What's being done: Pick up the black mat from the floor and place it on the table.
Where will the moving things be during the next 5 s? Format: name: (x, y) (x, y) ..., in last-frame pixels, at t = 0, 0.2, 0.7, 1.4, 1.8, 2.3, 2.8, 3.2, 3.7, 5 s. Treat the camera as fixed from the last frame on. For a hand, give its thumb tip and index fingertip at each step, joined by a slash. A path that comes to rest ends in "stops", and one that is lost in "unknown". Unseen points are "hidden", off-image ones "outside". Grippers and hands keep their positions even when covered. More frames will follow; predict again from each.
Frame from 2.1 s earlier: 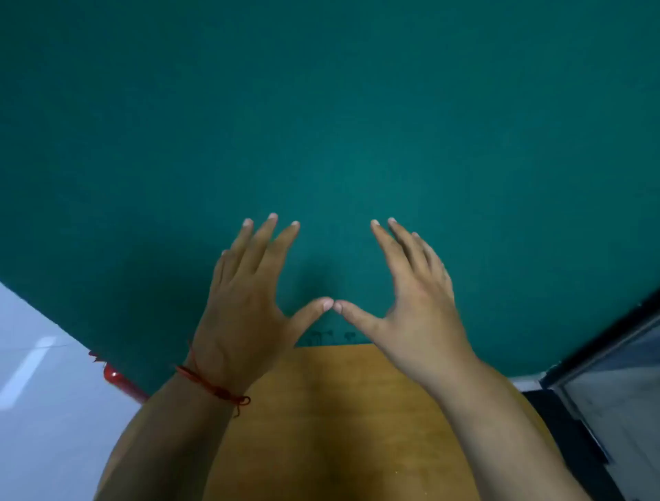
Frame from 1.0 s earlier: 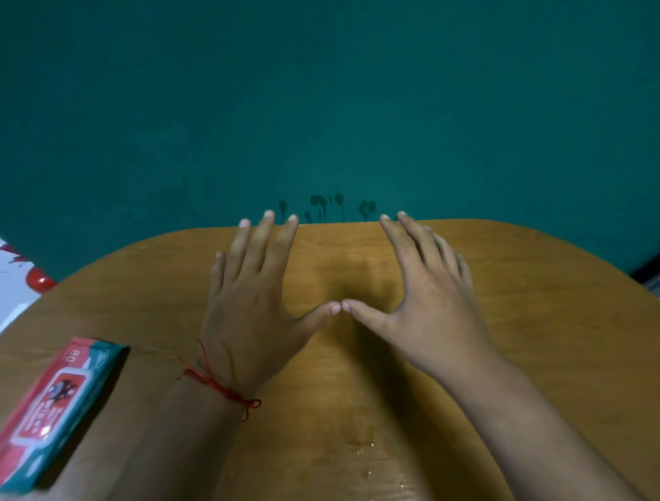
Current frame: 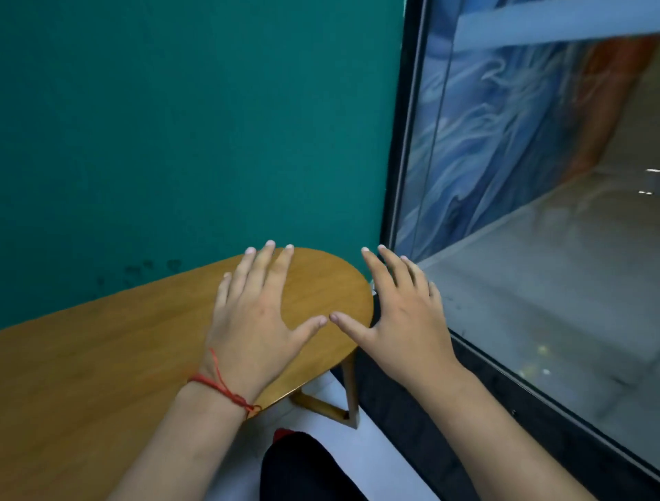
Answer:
black mat: (495, 434) (495, 434) (495, 434) (495, 434) (490, 444) (497, 430) (512, 453) (514, 452) (471, 395) (251, 274)
left hand: (328, 314)/(286, 245) (413, 339)/(378, 269) (476, 385)/(451, 344) (435, 437)/(425, 422) (405, 463)/(419, 450) (415, 385)/(410, 394) (417, 352)/(396, 339) (435, 334)/(427, 316) (393, 281)/(387, 261) (72, 365)/(17, 384)
right hand: (332, 308)/(366, 246) (412, 327)/(440, 277) (479, 374)/(499, 356) (458, 477)/(450, 483) (455, 473)/(453, 473) (495, 448)/(491, 447) (498, 461)/(498, 462) (473, 435)/(470, 434) (445, 387)/(441, 387) (288, 288)/(297, 288)

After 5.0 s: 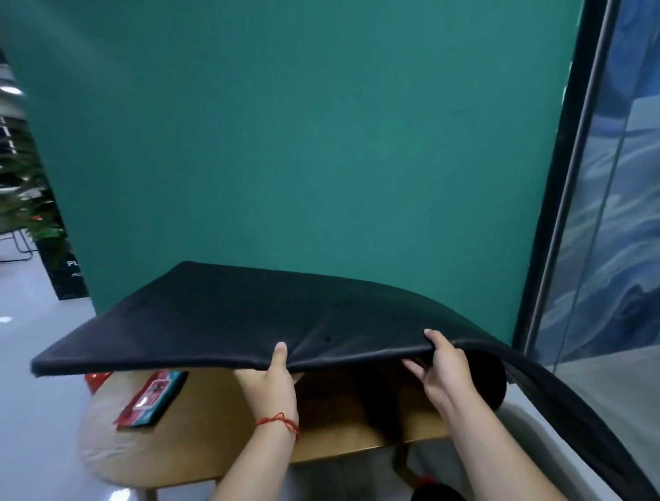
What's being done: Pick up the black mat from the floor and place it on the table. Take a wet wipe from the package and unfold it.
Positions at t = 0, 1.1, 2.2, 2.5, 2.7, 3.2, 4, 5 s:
black mat: (382, 320) (376, 357) (354, 369) stops
pink and teal wet wipe package: (153, 398) (153, 398) (135, 376) (176, 354) (214, 377) (259, 387) (260, 386) (254, 383)
left hand: (282, 344)/(253, 348) (248, 449)/(237, 424) (139, 375)/(129, 383) (182, 350)/(184, 353) (226, 372)/(226, 379) (262, 398)/(254, 395) (282, 403)/(258, 393) (229, 414)/(235, 409)
right hand: (423, 333)/(429, 337) (373, 385)/(379, 389) (182, 401)/(200, 385) (217, 360)/(211, 371) (243, 371)/(234, 386) (282, 386)/(276, 399) (283, 387)/(279, 393) (276, 401)/(271, 394)

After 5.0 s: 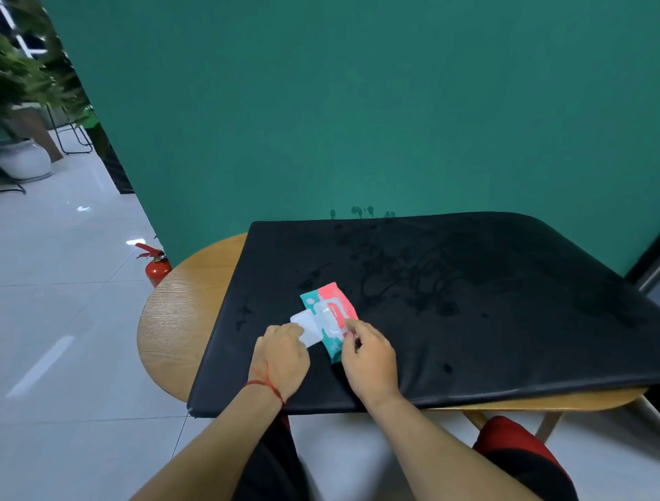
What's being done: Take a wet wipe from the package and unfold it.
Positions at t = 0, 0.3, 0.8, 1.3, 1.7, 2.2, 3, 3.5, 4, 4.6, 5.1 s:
pink and teal wet wipe package: (331, 319) (335, 324) (335, 324) (320, 325) (313, 327) (310, 323) (311, 325) (306, 317) (297, 318) (303, 322) (308, 325)
white wet wipe: hidden hidden hidden hidden hidden hidden hidden hidden (313, 318) (344, 255) (366, 272)
left hand: (294, 341)/(300, 335) (326, 328)/(321, 307) (324, 317)/(327, 318) (317, 347)/(317, 344) (317, 345)/(315, 344) (329, 345)/(323, 331) (330, 345)/(321, 315) (336, 340)/(318, 314) (327, 328)/(313, 319) (318, 335)/(311, 329) (314, 335)/(316, 324)
right hand: (351, 335)/(344, 325) (362, 333)/(352, 319) (338, 330)/(340, 333) (327, 319)/(323, 323) (341, 323)/(332, 324) (333, 308)/(335, 310) (332, 321)/(328, 320) (329, 306)/(328, 309) (323, 308)/(320, 313) (361, 260)/(354, 265) (380, 266)/(357, 275)

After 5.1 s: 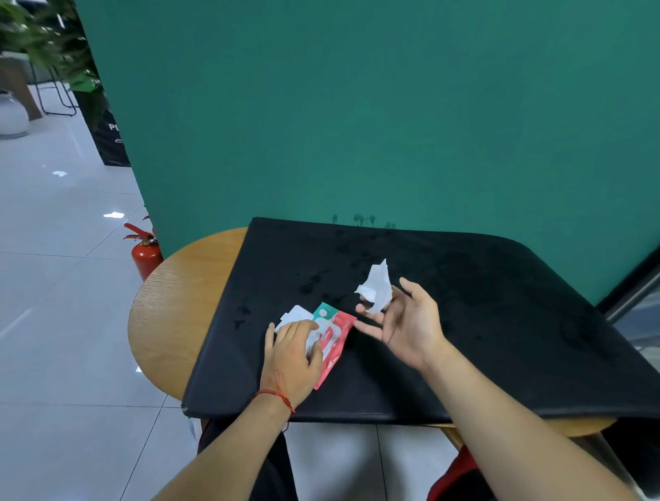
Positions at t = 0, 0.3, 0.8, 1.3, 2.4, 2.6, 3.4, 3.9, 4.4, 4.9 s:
pink and teal wet wipe package: (326, 340) (334, 355) (334, 355) (334, 355) (334, 355) (334, 355) (326, 350) (322, 346) (316, 346) (313, 347)
white wet wipe: (376, 287) (364, 306) (344, 323) (340, 321) (414, 323) (389, 358) (384, 370) (386, 368) (385, 368) (354, 382)
white wet wipe: hidden hidden hidden hidden (299, 302) (306, 285) (329, 328) hidden hidden hidden
left hand: (316, 343)/(318, 331) (317, 305)/(336, 314) (332, 302)/(336, 325) (312, 307)/(324, 314) (287, 296)/(288, 285) (297, 279)/(301, 262) (322, 330)/(339, 330) (312, 344)/(316, 320) (302, 326)/(309, 331) (316, 345)/(295, 336)
right hand: (392, 283)/(367, 289) (370, 314)/(355, 308) (375, 315)/(360, 325) (372, 318)/(362, 324) (409, 303)/(405, 302) (374, 319)/(367, 323) (316, 362)/(313, 360) (320, 358)/(327, 341) (317, 346)/(316, 339) (327, 345)/(330, 340)

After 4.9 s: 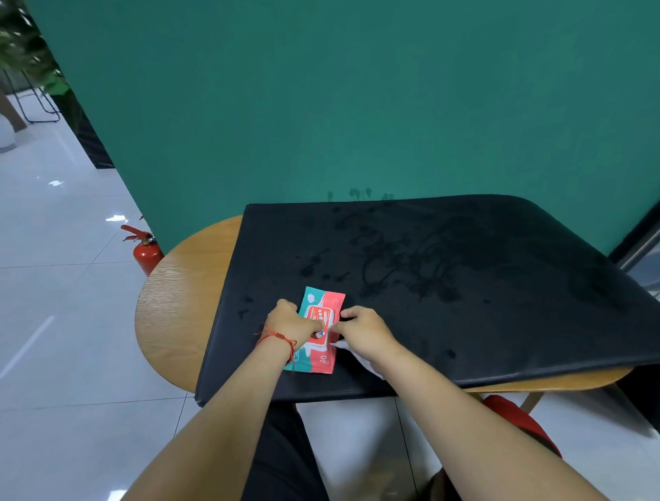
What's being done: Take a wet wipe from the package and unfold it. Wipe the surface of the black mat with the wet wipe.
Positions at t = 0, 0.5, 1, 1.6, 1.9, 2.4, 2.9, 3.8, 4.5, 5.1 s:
pink and teal wet wipe package: (316, 330) (297, 329) (275, 327) (194, 313) (174, 308) (169, 306) stops
white wet wipe: (362, 358) (363, 360) (339, 363) (314, 363) (292, 349) (280, 303) (311, 303) (312, 285) (293, 310) (284, 274)
left hand: (322, 326)/(300, 319) (307, 314)/(294, 306) (288, 313)/(276, 307) (206, 297)/(194, 299) (186, 279)/(162, 274) (253, 258)/(270, 260) (315, 294)/(310, 312) (291, 254)/(290, 255) (253, 268)/(249, 292) (248, 248)/(239, 258)
right hand: (331, 326)/(334, 320) (319, 315)/(323, 308) (297, 311)/(290, 321) (275, 318)/(274, 316) (267, 302)/(268, 288) (273, 277)/(264, 252) (347, 264)/(332, 242) (367, 299)/(359, 275) (318, 300)/(319, 303) (303, 247)/(305, 251)

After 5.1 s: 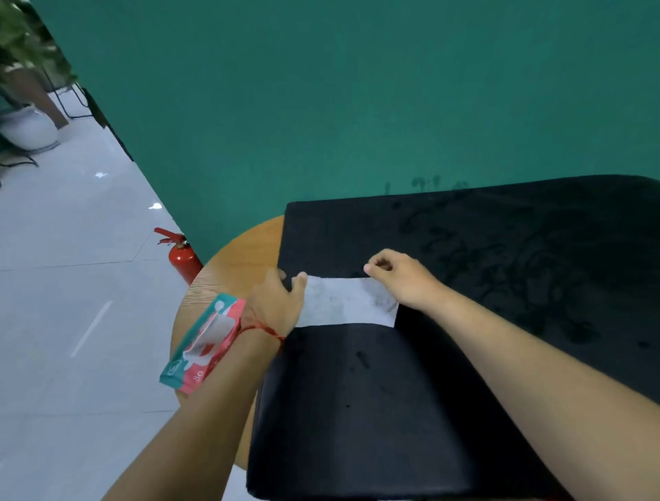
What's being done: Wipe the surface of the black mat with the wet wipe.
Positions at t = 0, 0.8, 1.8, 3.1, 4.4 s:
white wet wipe: (344, 302) (344, 297) (345, 293) (339, 280) (340, 291)
left hand: (299, 271)/(287, 281) (337, 305)/(328, 278) (273, 318)/(284, 302) stops
right hand: (369, 266)/(370, 270) (353, 317)/(356, 288) (344, 315)/(339, 301) (349, 304)/(348, 305) (313, 308)/(325, 272)

